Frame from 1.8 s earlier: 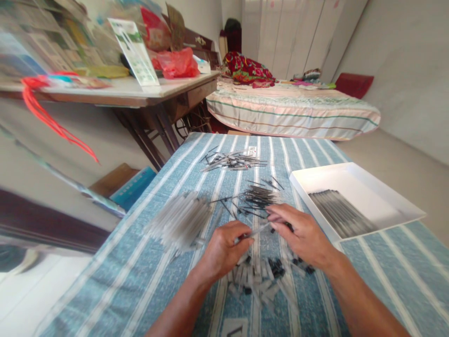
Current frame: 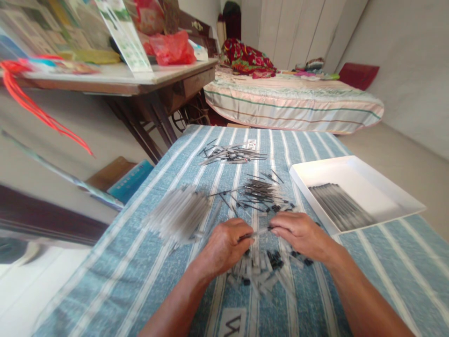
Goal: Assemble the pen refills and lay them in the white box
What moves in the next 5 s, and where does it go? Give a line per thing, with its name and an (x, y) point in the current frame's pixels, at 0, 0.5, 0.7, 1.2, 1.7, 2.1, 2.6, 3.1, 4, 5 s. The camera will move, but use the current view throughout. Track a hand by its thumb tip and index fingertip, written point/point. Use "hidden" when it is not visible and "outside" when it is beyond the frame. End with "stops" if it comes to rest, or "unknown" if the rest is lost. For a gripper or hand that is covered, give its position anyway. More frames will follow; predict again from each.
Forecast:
translucent grey pen barrel: (255, 234) (255, 237) (256, 237) (256, 243) (256, 238) (257, 229) (260, 225) (263, 226) (259, 226) (257, 221)
small grey pen tip: (269, 228) (269, 231) (270, 232) (271, 239) (269, 234) hidden hidden hidden hidden hidden
left hand: (252, 239)/(251, 246) (252, 243)/(251, 248) (252, 244)/(252, 251) (255, 250)/(255, 260) (252, 245)/(252, 255) (254, 240)/(255, 235) (260, 236)/(255, 229) unknown
right hand: (273, 229)/(273, 235) (274, 232)/(274, 241) (274, 234)/(274, 242) (274, 239)/(276, 250) (270, 236)/(272, 244) (267, 226)/(277, 236) (268, 220)/(278, 228) (267, 223)/(276, 228) (269, 221)/(280, 230) (270, 213)/(279, 226)

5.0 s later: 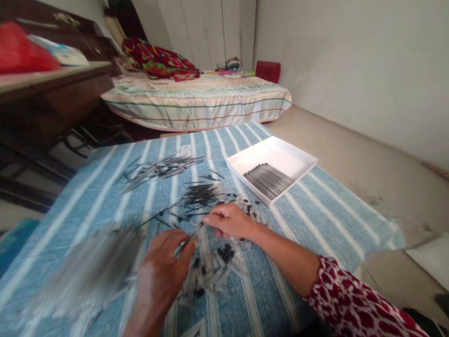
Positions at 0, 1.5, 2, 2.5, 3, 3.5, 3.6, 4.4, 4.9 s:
translucent grey pen barrel: (192, 237) (153, 247) (152, 246) (156, 245) (160, 246) (162, 249) (163, 248) (166, 243) (248, 168)
left hand: (194, 243)/(190, 242) (155, 241)/(153, 240) (151, 242)/(150, 241) (143, 243)/(142, 243) (150, 242)/(149, 243) (160, 242)/(162, 248) (160, 241)/(161, 248) (172, 238)/(173, 245) (166, 240)/(162, 236)
right hand: (202, 223)/(217, 230) (211, 224)/(211, 224) (212, 229)/(212, 227) (194, 243)/(193, 246) (192, 246)/(195, 251) (190, 248)/(198, 255) (191, 248)/(198, 255) (190, 249)/(196, 247) (255, 177)/(256, 182)

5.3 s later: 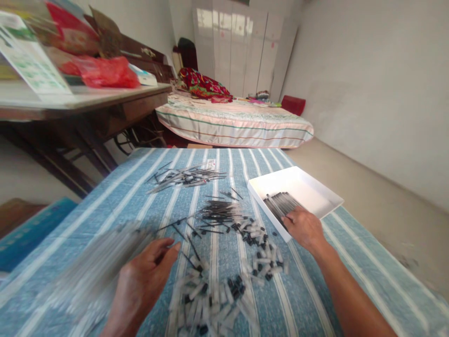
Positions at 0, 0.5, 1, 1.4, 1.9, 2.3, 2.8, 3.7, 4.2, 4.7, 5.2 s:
translucent grey pen barrel: hidden hidden hidden hidden hidden (177, 257) (181, 255) (179, 252) (177, 255) (189, 261) (205, 265)
thin black pen refill: hidden hidden hidden hidden hidden hidden (222, 227) (206, 242) hidden hidden hidden
small grey pen tip: hidden hidden hidden hidden hidden hidden hidden hidden hidden (228, 283) (223, 249)
left hand: (179, 250)/(176, 246) (159, 249)/(158, 248) (161, 265)/(162, 262) (162, 268)/(163, 270) (168, 269)/(172, 267) (177, 262)/(181, 265) (180, 265)/(185, 266) (185, 261)/(188, 252) (183, 259)/(186, 254) (196, 268)/(197, 263) (205, 277)/(209, 275)
right hand: (285, 216)/(288, 226) (283, 222)/(286, 227) (231, 238)/(234, 246) (221, 242)/(223, 245) (229, 241)/(226, 241) (231, 231)/(228, 231) (233, 229)/(230, 229) (215, 243)/(213, 245) (239, 286)/(237, 290) (234, 285)/(235, 291) (225, 252)/(220, 252)

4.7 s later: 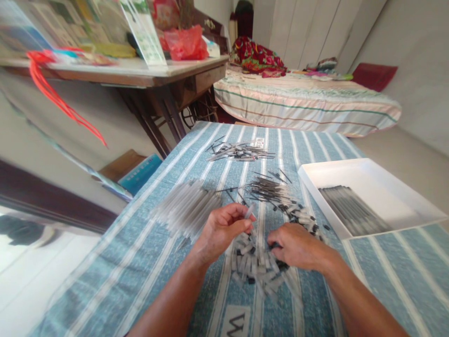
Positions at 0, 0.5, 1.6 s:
translucent grey pen barrel: (246, 216) (258, 224) (258, 230)
small grey pen tip: (272, 246) (277, 217) (271, 226)
left hand: (252, 224)/(252, 220) (258, 234)/(260, 234) (258, 238)/(262, 244)
right hand: (278, 250)/(278, 255) (280, 220)/(273, 218) (271, 225)/(270, 226)

